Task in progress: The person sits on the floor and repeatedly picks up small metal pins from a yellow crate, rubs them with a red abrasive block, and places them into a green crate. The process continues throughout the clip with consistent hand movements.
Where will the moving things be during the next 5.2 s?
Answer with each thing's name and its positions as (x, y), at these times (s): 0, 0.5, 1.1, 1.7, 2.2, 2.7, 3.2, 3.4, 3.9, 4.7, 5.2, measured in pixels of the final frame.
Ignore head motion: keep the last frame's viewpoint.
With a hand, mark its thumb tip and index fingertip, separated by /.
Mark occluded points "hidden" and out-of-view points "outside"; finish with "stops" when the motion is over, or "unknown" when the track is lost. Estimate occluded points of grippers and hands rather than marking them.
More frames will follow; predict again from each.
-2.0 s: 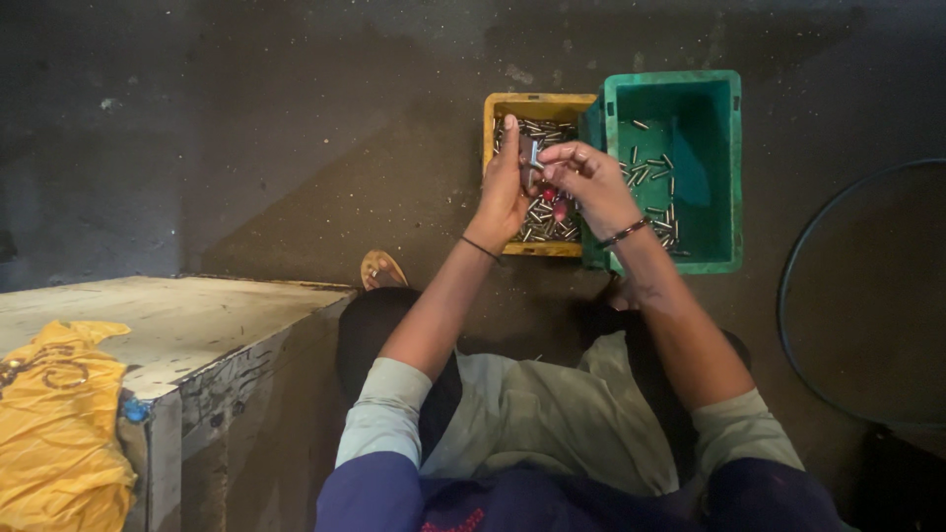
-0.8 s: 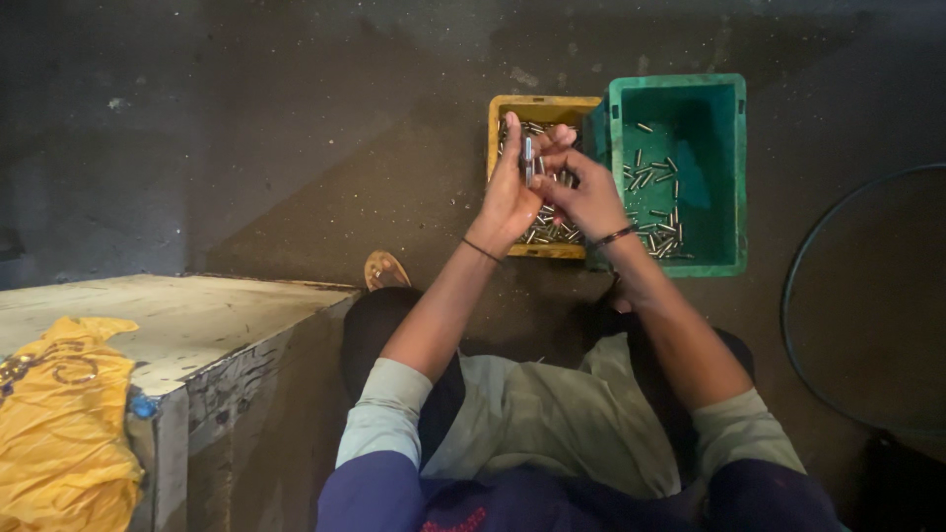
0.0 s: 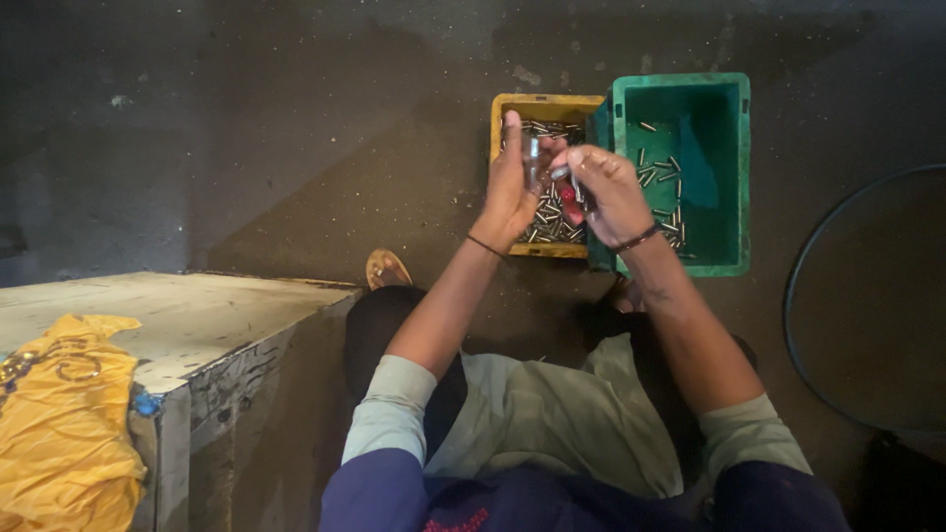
slotted metal gauge plate: (532, 161) (527, 160) (538, 163) (524, 158) (533, 170) (536, 164) (539, 161) (537, 161) (532, 156) (540, 146) (553, 128)
few small metal pins: (569, 180) (546, 163) (552, 175) hidden hidden hidden hidden hidden hidden hidden hidden
handful of small metal pins: hidden hidden hidden hidden hidden hidden hidden hidden (649, 196) (692, 158) (614, 173)
left hand: (509, 119)/(540, 136) (509, 118)/(559, 136) (517, 122)/(549, 147) (504, 128)/(525, 149) (516, 134)/(537, 158) (520, 130)/(541, 157) (521, 127)/(541, 152) (521, 127)/(541, 151) (515, 124)/(535, 150) (517, 125)/(540, 145) (530, 132)/(550, 142)
right hand: (574, 156)/(561, 165) (555, 165)/(552, 159) (558, 169)/(550, 163) (641, 116)/(648, 99) (603, 147)/(639, 99) (597, 217)/(598, 176) (593, 230)/(615, 195) (598, 215)/(616, 198) (630, 195)/(625, 181) (706, 118)/(690, 124) (537, 175)/(536, 170)

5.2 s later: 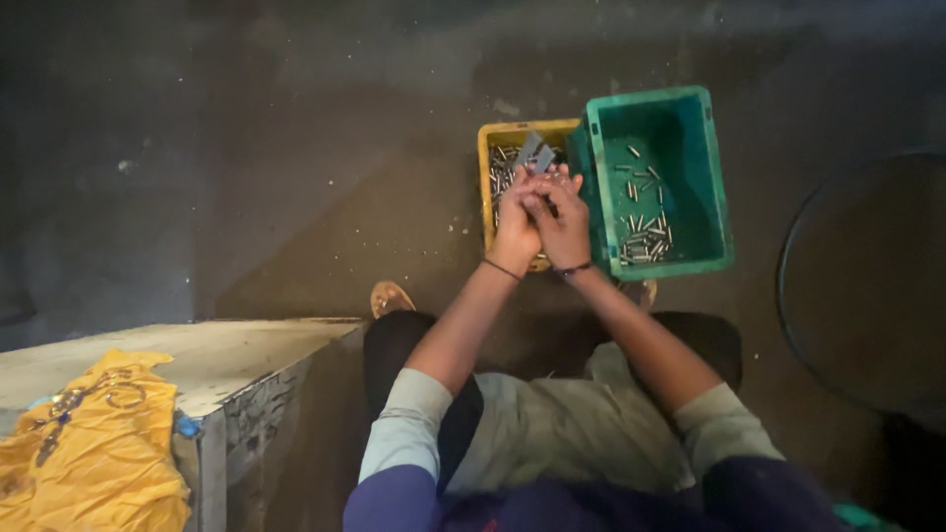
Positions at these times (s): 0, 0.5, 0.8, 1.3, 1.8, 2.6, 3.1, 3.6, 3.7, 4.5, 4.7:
slotted metal gauge plate: (537, 152) (538, 166) (544, 170) (539, 176) (540, 177) (519, 169) (528, 171) (528, 174) (531, 175) (518, 170) (523, 169)
handful of small metal pins: (599, 188) (535, 207) (536, 207) (533, 208) (534, 209) (524, 195) (530, 202) (531, 198) (534, 199) (523, 196) (532, 194)
left hand: (516, 158)/(535, 165) (518, 169)/(533, 178) (521, 154)/(538, 181) (516, 154)/(535, 181) (518, 151)/(541, 179) (498, 151)/(524, 171) (509, 155)/(533, 169) (507, 151)/(532, 171) (509, 152)/(536, 172) (492, 149)/(517, 168) (497, 151)/(520, 169)
right hand: (526, 196)/(525, 191) (570, 149)/(567, 142) (574, 171)/(564, 155) (553, 193)/(552, 182) (560, 182)/(554, 173) (526, 208)/(538, 187) (544, 191)/(546, 174) (566, 170)/(561, 162) (560, 173)/(551, 163) (546, 186)/(546, 180) (520, 207)/(533, 191)

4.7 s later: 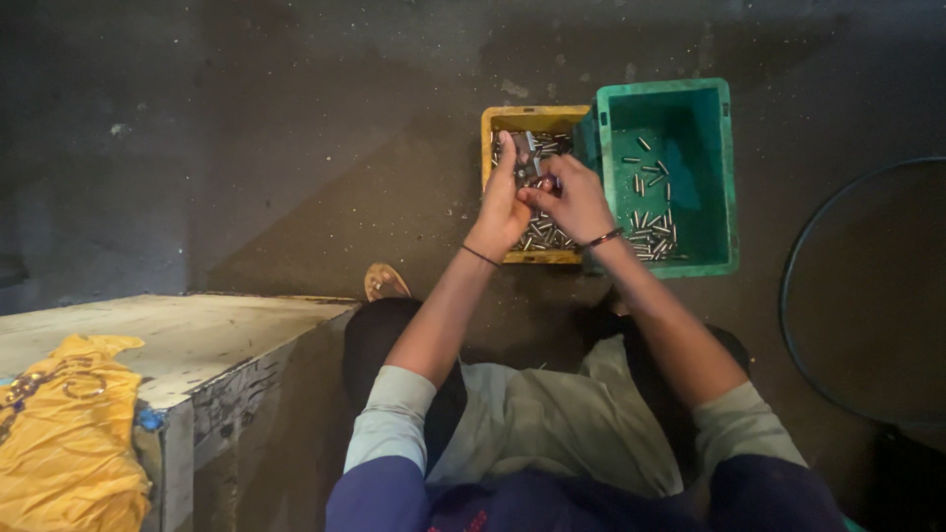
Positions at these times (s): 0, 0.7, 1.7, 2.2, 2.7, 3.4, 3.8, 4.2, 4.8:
handful of small metal pins: (535, 182) (542, 180) (544, 175) (553, 179) (536, 178) (551, 185) (536, 175) (556, 186) (553, 186)
left hand: (502, 135)/(525, 155) (503, 132)/(540, 151) (500, 127)/(523, 150) (495, 129)/(518, 143) (494, 130)/(531, 151) (503, 129)/(526, 152) (495, 125)/(537, 147) stops
right hand: (522, 194)/(537, 178) (550, 171)/(540, 159) (548, 168)/(539, 162) (560, 154)/(554, 166) (539, 175)/(539, 164) (553, 165)/(545, 163) (534, 184)/(540, 171) (547, 170)/(538, 166) (532, 187)/(531, 182)

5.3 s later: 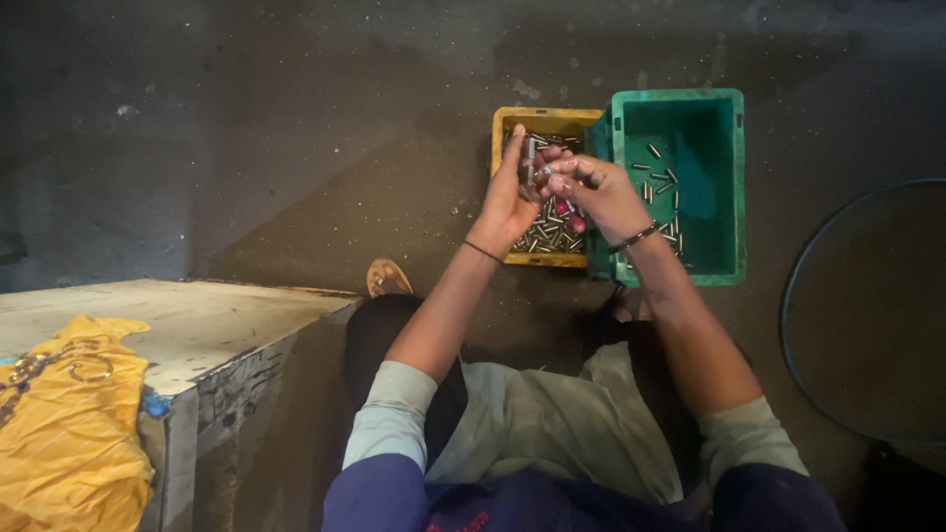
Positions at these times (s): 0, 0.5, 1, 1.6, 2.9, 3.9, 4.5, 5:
slotted metal gauge plate: (529, 161) (530, 163) (540, 162) (542, 175) (496, 185) (495, 162) (525, 162) (527, 163)
left hand: (515, 129)/(549, 151) (512, 129)/(540, 147) (517, 132)/(554, 152) (523, 134)/(553, 160) (526, 180)/(520, 181) (520, 172)/(523, 156) (529, 153)/(531, 152) (528, 156)/(530, 156)
right hand: (552, 182)/(547, 179) (563, 174)/(553, 176) (531, 204)/(539, 188) (552, 180)/(550, 172) (599, 238)/(600, 193) (616, 245)/(648, 206) (605, 255)/(633, 205) (603, 255)/(609, 211)

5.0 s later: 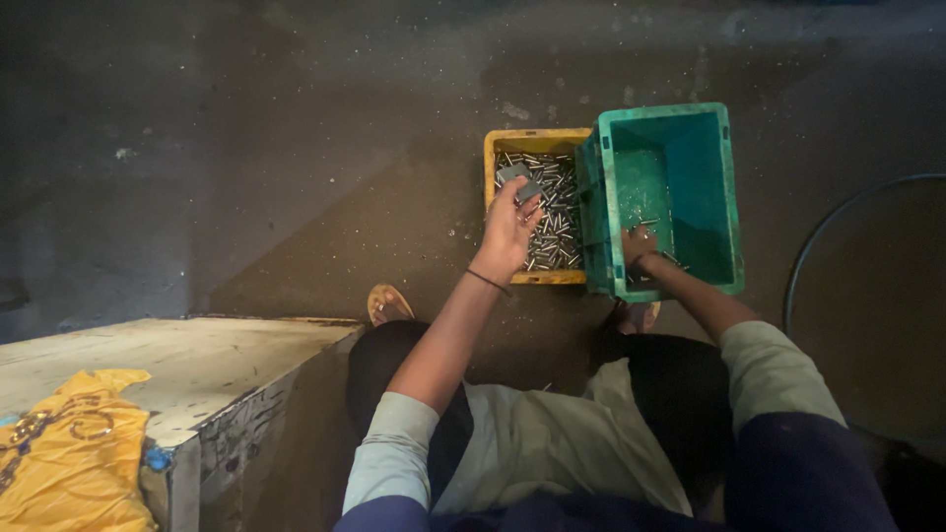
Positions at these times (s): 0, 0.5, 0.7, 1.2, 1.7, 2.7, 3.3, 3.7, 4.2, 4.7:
slotted metal gauge plate: (520, 182) (518, 183) (519, 181) (520, 181) (522, 182) (546, 155) (548, 174) (555, 179) (555, 180) (544, 169)
handful of small metal pins: hidden hidden hidden hidden (676, 209) hidden (536, 217) (537, 220) (536, 215) (534, 211)
left hand: (521, 176)/(523, 175) (519, 178)/(521, 177) (520, 176)/(522, 176) (521, 175)/(523, 175) (520, 175)/(525, 177) (528, 164)/(547, 168) (526, 178)/(541, 187) (529, 168)/(544, 191) (534, 161)/(547, 188) (520, 161)/(537, 175)
right hand: (602, 267)/(605, 224) (595, 231)/(616, 215) (608, 211)/(628, 212) (606, 224)/(607, 212) (686, 165)/(681, 174) (538, 218)/(531, 220) (605, 155)/(612, 139) (584, 172)/(575, 168) (579, 183)/(574, 175) (572, 180)/(571, 185)

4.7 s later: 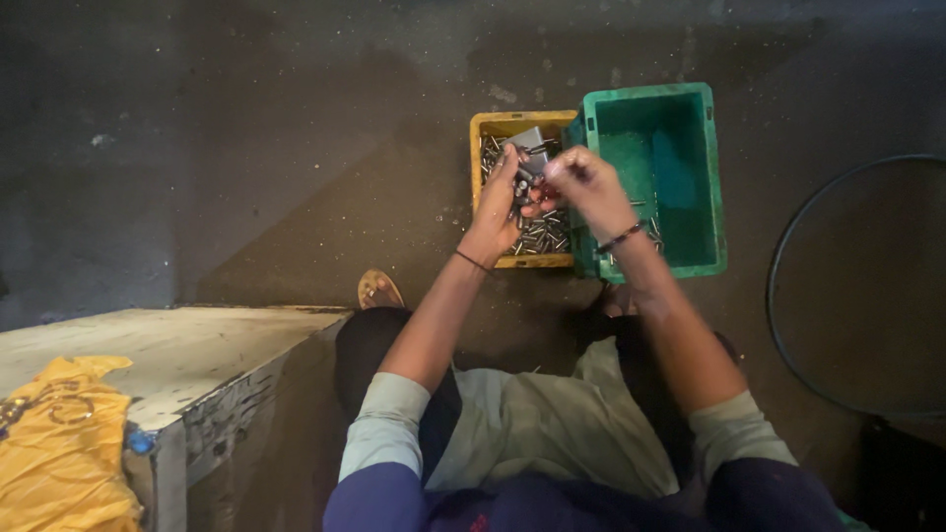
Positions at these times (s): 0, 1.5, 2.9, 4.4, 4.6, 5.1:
slotted metal gauge plate: (531, 152) (532, 158) (535, 165) (516, 163) (520, 170) (524, 170)
right hand: (559, 163)/(558, 169) (577, 147)/(562, 158) (575, 151)/(556, 158) (554, 163)/(546, 163) (555, 164)/(544, 157) (547, 165)/(538, 161)

